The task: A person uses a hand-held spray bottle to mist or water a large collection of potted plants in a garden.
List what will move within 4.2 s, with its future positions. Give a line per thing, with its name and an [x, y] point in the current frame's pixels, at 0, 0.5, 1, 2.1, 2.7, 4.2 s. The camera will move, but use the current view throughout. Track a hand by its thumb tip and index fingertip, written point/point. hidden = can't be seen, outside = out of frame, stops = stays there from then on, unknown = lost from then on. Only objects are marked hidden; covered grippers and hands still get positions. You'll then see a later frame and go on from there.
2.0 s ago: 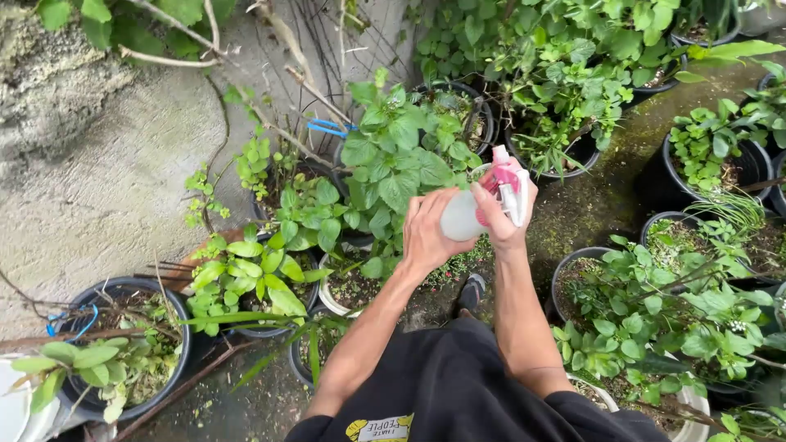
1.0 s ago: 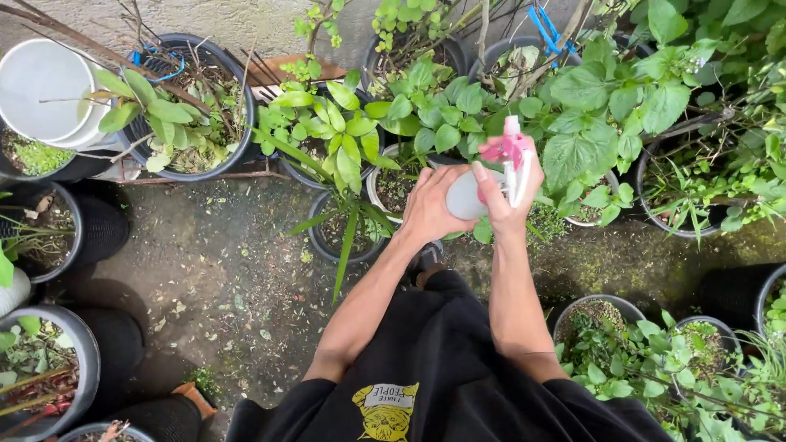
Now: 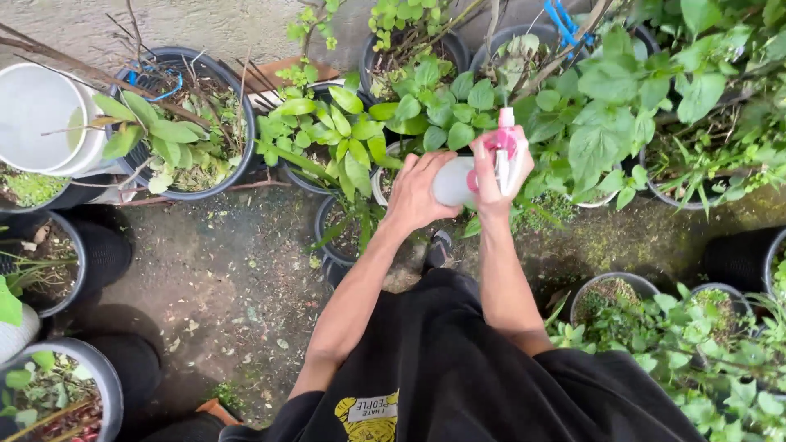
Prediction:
white spray bottle with pink trigger: [464, 180] [385, 235] [355, 227] [309, 156] [314, 188] [318, 285]
left hand: [458, 212]/[452, 158] [380, 271]/[384, 226] [358, 259]/[358, 220] [301, 186]/[316, 158] [304, 216]/[326, 183] [302, 307]/[345, 270]
right hand: [475, 143]/[480, 138] [383, 179]/[394, 187] [361, 165]/[365, 176] [319, 98]/[328, 115] [345, 139]/[346, 150] [355, 252]/[355, 265]

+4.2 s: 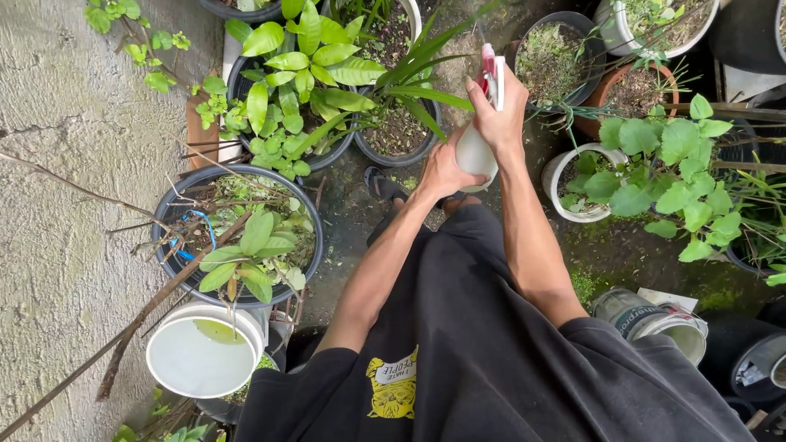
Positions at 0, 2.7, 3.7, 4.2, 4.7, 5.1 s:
white spray bottle with pink trigger: [476, 147] [483, 121] [473, 139] [454, 157] [455, 147] [456, 141]
left hand: [487, 176]/[466, 119] [500, 125]/[466, 114] [458, 112]/[444, 116] [437, 121]/[427, 133] [447, 104]/[424, 108] [442, 106]/[429, 105]

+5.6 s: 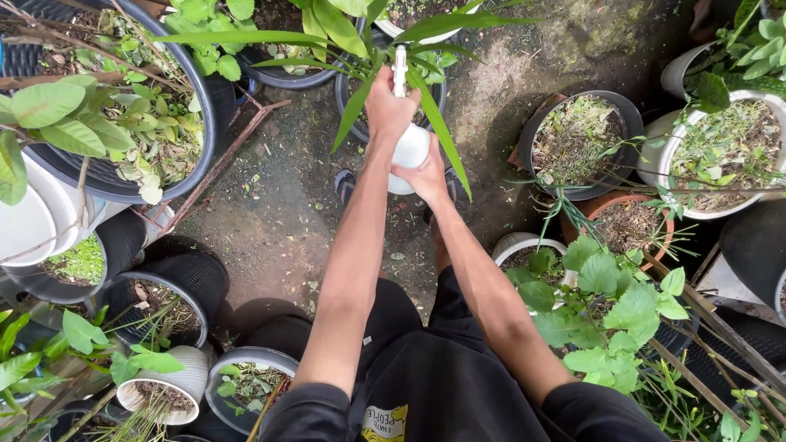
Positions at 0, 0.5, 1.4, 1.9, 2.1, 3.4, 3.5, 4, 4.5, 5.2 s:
white spray bottle with pink trigger: [410, 144] [392, 170] [310, 189] [298, 193] [307, 196] [371, 231] [365, 233] [261, 258] [224, 281] [191, 282]
left hand: [417, 92]/[402, 84] [378, 118]/[374, 120] [300, 140]/[292, 146] [295, 148]/[281, 141] [304, 150]/[293, 151] [389, 192]/[372, 189] [381, 195]/[362, 193] [227, 226]/[222, 238] [194, 246]/[179, 247] [151, 243]/[140, 247]
right hand: [391, 169]/[415, 135] [380, 194]/[401, 157] [297, 209]/[318, 176] [288, 213]/[309, 181] [298, 216]/[318, 184] [353, 244]/[379, 220] [349, 247]/[375, 220] [266, 280]/[272, 237] [222, 308]/[229, 259] [199, 304]/[197, 260]

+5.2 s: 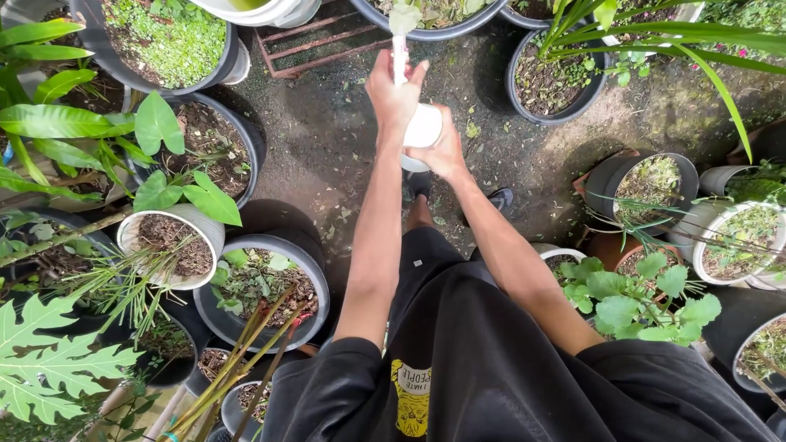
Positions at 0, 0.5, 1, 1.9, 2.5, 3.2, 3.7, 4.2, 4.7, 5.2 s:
white spray bottle with pink trigger: [421, 125] [478, 133] [513, 138] [543, 141] [555, 126] [525, 107] [543, 134] [631, 163] [657, 160] [601, 122]
left hand: [428, 65]/[409, 63] [503, 77]/[486, 72] [545, 83]/[532, 80] [575, 91]/[565, 88] [596, 65]/[580, 71] [563, 37]/[540, 52] [598, 93]/[575, 79] [717, 131]/[690, 117] [749, 149]/[718, 106] [608, 177]/[563, 122]
right hand: [407, 151]/[430, 108] [455, 151]/[485, 120] [489, 153]/[521, 128] [517, 153]/[552, 131] [523, 140]/[562, 112] [494, 128]/[529, 91] [512, 146]/[549, 123] [591, 166]/[635, 153] [610, 166]/[669, 145] [613, 121]/[621, 84]

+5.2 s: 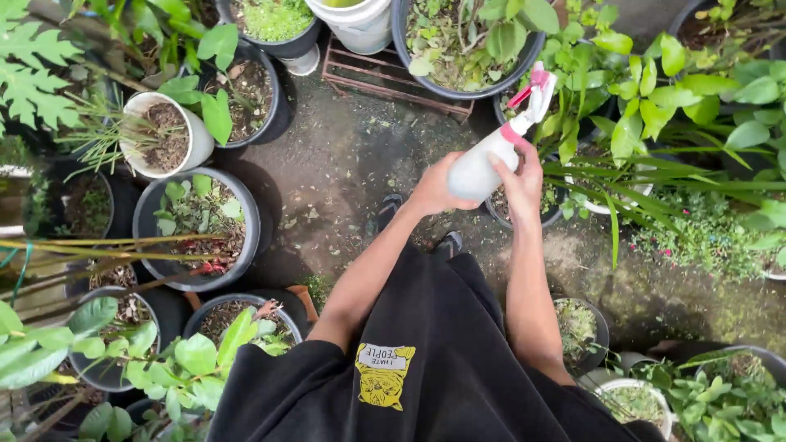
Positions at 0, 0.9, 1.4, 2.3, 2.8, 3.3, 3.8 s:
white spray bottle with pink trigger: [486, 162] [366, 139] [338, 146] [319, 138] [332, 95] [299, 84] [265, 86]
left hand: [479, 210]/[467, 158] [380, 183]/[352, 138] [350, 184]/[334, 144] [336, 169]/[322, 149] [345, 127]/[333, 109] [329, 110]/[307, 99] [301, 104]/[272, 93]
right hand: [488, 156]/[507, 142] [336, 71]/[362, 64] [316, 72]/[323, 77] [291, 78]/[296, 84] [310, 53]/[316, 50] [259, 46]/[264, 46] [214, 52]/[218, 48]

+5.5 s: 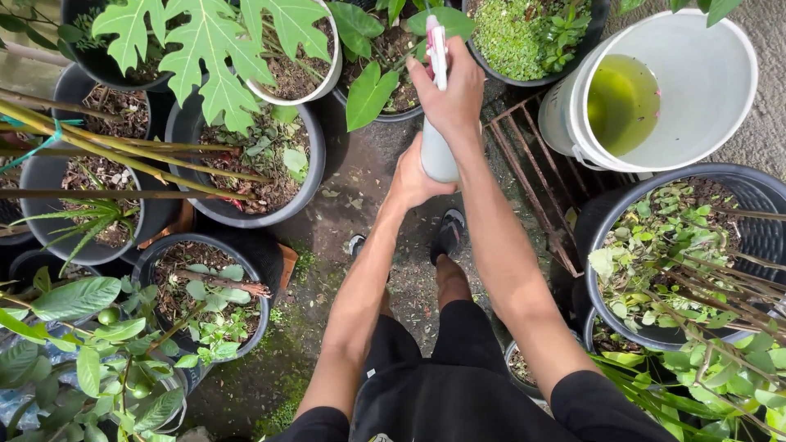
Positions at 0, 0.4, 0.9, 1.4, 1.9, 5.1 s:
white spray bottle with pink trigger: [437, 150] [387, 106] [377, 115] [388, 132] [420, 193] [365, 177]
left hand: [455, 184]/[436, 137] [400, 144]/[385, 95] [390, 149]/[372, 110] [401, 167]/[383, 127] [426, 225]/[413, 198] [383, 208]/[360, 178]

